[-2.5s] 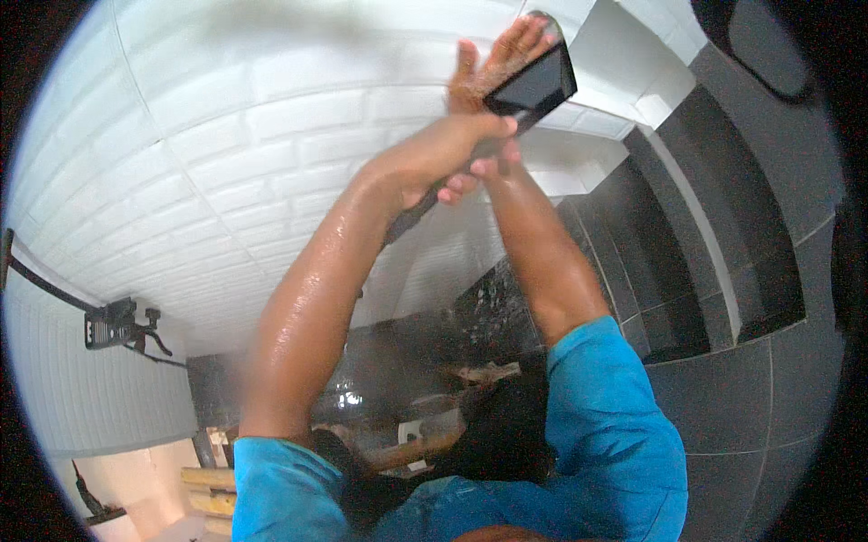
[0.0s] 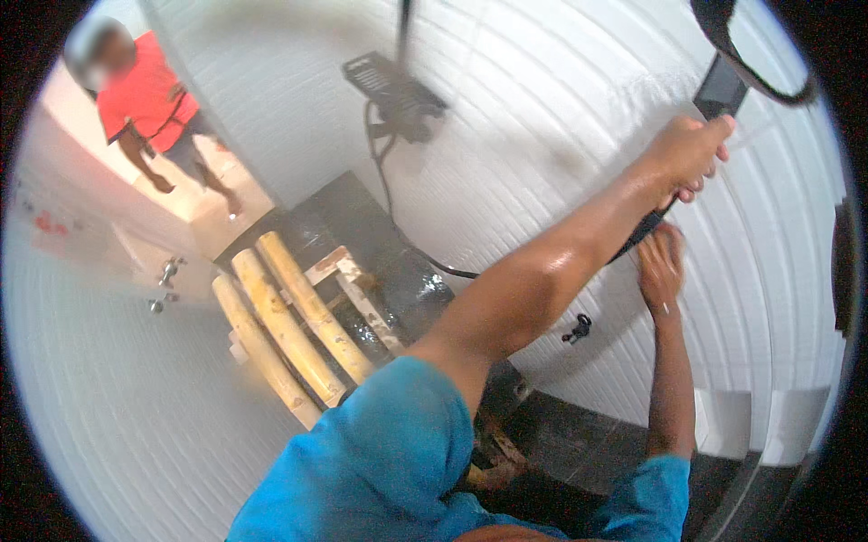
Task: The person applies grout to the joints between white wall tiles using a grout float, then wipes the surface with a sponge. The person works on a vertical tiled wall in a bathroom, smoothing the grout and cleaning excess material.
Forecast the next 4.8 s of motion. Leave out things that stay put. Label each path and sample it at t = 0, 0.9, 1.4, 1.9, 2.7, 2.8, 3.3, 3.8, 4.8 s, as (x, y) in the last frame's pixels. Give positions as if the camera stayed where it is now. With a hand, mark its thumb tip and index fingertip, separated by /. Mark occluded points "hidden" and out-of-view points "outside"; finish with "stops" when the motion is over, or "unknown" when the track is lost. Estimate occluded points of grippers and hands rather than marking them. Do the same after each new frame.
black handheld shower head: (720, 89) hidden hidden (581, 51) (752, 228) (767, 259) hidden (811, 242) (784, 438)
small reddish scrubbing pad: hidden (583, 374) outside outside outside outside (517, 522) (381, 432) (480, 450)
stained orange bucket: hidden hidden (576, 539) outside (614, 495) (610, 488) (532, 473) (279, 512) hidden
left hand: (723, 126)/(715, 165) (707, 190)/(685, 181) unknown
right hand: (641, 244)/(636, 220) (597, 375)/(594, 377) (666, 537)/(642, 540) outside (598, 536)/(591, 529) (603, 524)/(600, 515) (586, 443)/(574, 433) (332, 399)/(331, 384) (501, 432)/(499, 418)

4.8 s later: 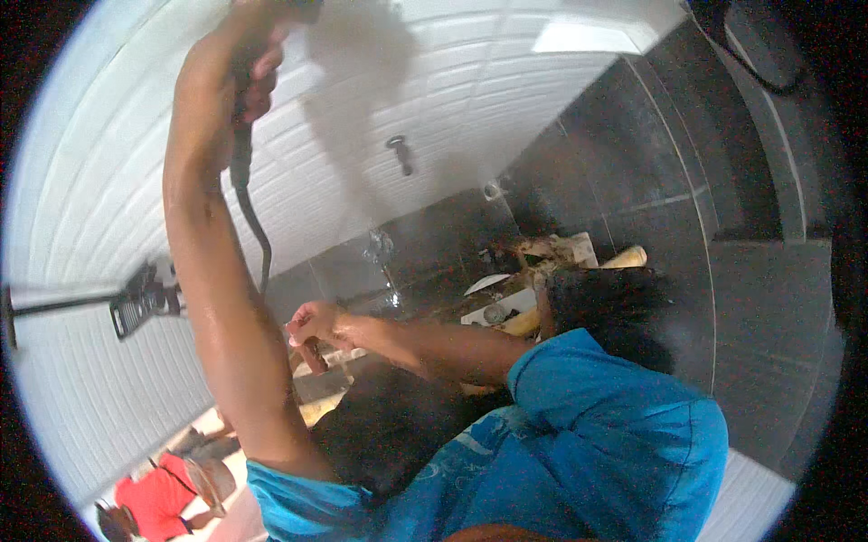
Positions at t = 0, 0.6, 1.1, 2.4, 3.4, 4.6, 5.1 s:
black handheld shower head: (301, 7) outside outside outside outside outside (548, 28)
small reddish scrubbing pad: (311, 352) (508, 58) (545, 28) hidden hidden hidden (556, 26)
left hand: outside/(271, 36) outside outside/(477, 6) outside (571, 2)/outside (519, 2)/outside (547, 49)/(503, 48)
right hand: (292, 338)/(292, 329) (468, 58)/(489, 54) (514, 41)/(535, 27) (525, 17)/(515, 10) (650, 51)/(649, 32) (629, 28)/(627, 18) (557, 36)/(561, 20)

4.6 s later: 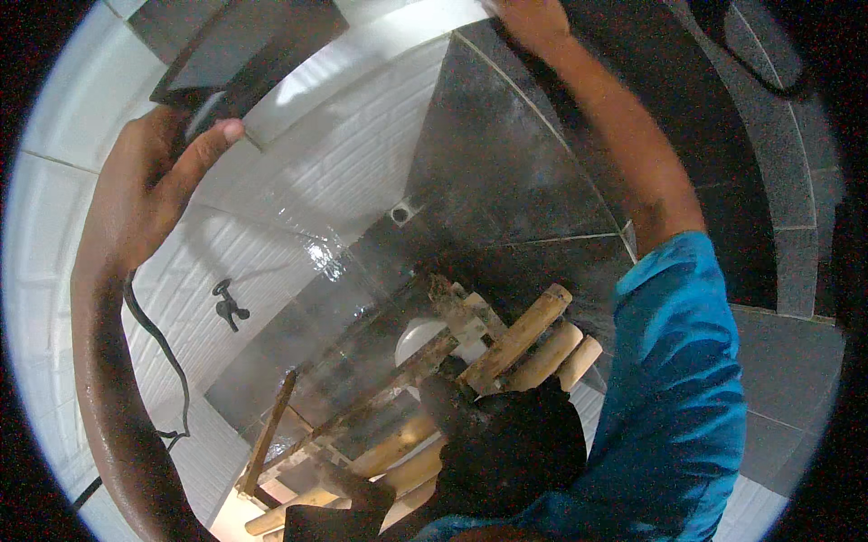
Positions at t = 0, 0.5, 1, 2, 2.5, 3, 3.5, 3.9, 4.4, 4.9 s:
black handheld shower head: (251, 51) (302, 134) (311, 161) (243, 76) (207, 67) (191, 80) (191, 80) (179, 79) (167, 102) (193, 198)
small reddish scrubbing pad: hidden (371, 59) (403, 97) (348, 75) (317, 65) hidden hidden hidden hidden hidden
left hand: (230, 137)/(195, 142) (297, 201)/(247, 229) (322, 220)/(289, 241) (258, 148)/(222, 180) (219, 145)/(188, 185) (204, 157)/(178, 200) (202, 161)/(173, 212) (192, 160)/(163, 221) (182, 184)/(157, 234) (220, 267)/(204, 301)
right hand: outside (379, 74)/(376, 47) (362, 78)/(393, 81) outside (296, 67)/(294, 54) (299, 26)/(296, 20) (297, 12)/(306, 5) outside (280, 79)/(286, 58) (366, 155)/(379, 130)

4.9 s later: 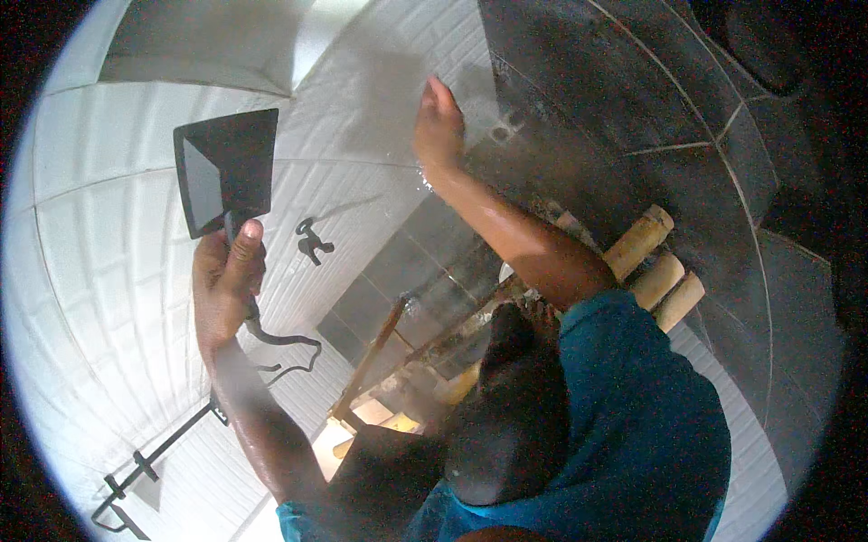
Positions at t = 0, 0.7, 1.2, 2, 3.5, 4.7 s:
black handheld shower head: (225, 168) (238, 157) (239, 146) (234, 151) (289, 143) (279, 154)
small reddish scrubbing pad: hidden (384, 38) hidden hidden hidden outside
left hand: (256, 218)/(255, 248) (273, 210)/(268, 238) (275, 197)/(270, 236) (267, 199)/(264, 239) (313, 197)/(300, 230) (299, 202)/(293, 236)
right hand: (411, 82)/(421, 55) (302, 71)/(353, 32) (298, 77)/(357, 36) (283, 100)/(333, 61) (364, 9)/outside outside

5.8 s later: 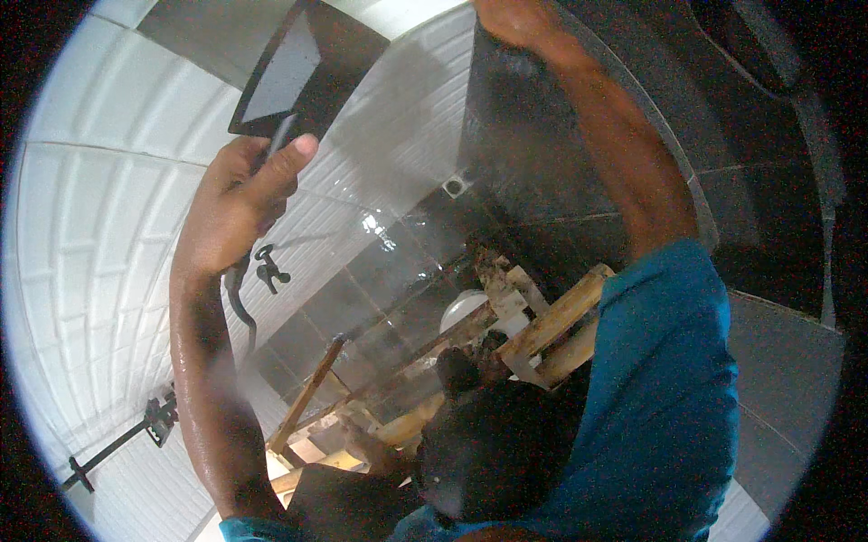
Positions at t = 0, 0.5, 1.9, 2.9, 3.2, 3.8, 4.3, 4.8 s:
black handheld shower head: (306, 75) (298, 90) (276, 165) (279, 187) (283, 167) (309, 172) (337, 207) (297, 249)
left hand: (314, 141)/(289, 169) (308, 152)/(283, 184) (284, 218)/(265, 251) (290, 233)/(277, 264) (294, 227)/(275, 258) (315, 223)/(301, 254) (353, 247)/(338, 274) (319, 280)/(312, 309)
right hand: (473, 1)/outside outside (302, 123)/(345, 95) (384, 62)/(416, 47) (347, 108)/(369, 98) (356, 120)/(384, 112) (411, 96)/(420, 104) (385, 89)/(414, 85)

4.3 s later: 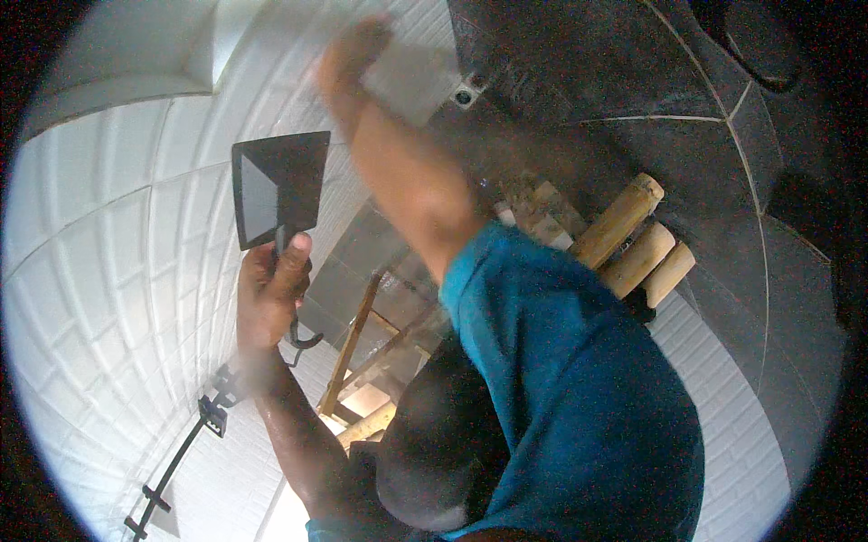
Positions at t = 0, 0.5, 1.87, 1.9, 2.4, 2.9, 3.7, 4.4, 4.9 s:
black handheld shower head: (278, 187) (254, 247) (279, 230) (276, 221) (283, 191) (298, 196) (255, 218) (142, 346) (136, 445)
small reddish scrubbing pad: hidden hidden (241, 134) (241, 132) (236, 134) (237, 138) (247, 237) (203, 308) (214, 336)
left hand: (305, 232)/(305, 260) (284, 277)/(291, 305) (304, 284)/(319, 300) (304, 279)/(317, 296) (310, 247)/(314, 256) (323, 263)/(311, 243) (301, 243)/(269, 230) (244, 331)/(207, 303) (208, 334)/(215, 336)
right hand: (364, 16)/(382, 22) (315, 21)/(352, 5) (243, 205)/(224, 164) (244, 208)/(227, 162) (258, 175)/(232, 142) (261, 176)/(235, 154) (278, 269)/(271, 219) (189, 349)/(168, 297) (161, 434)/(120, 444)

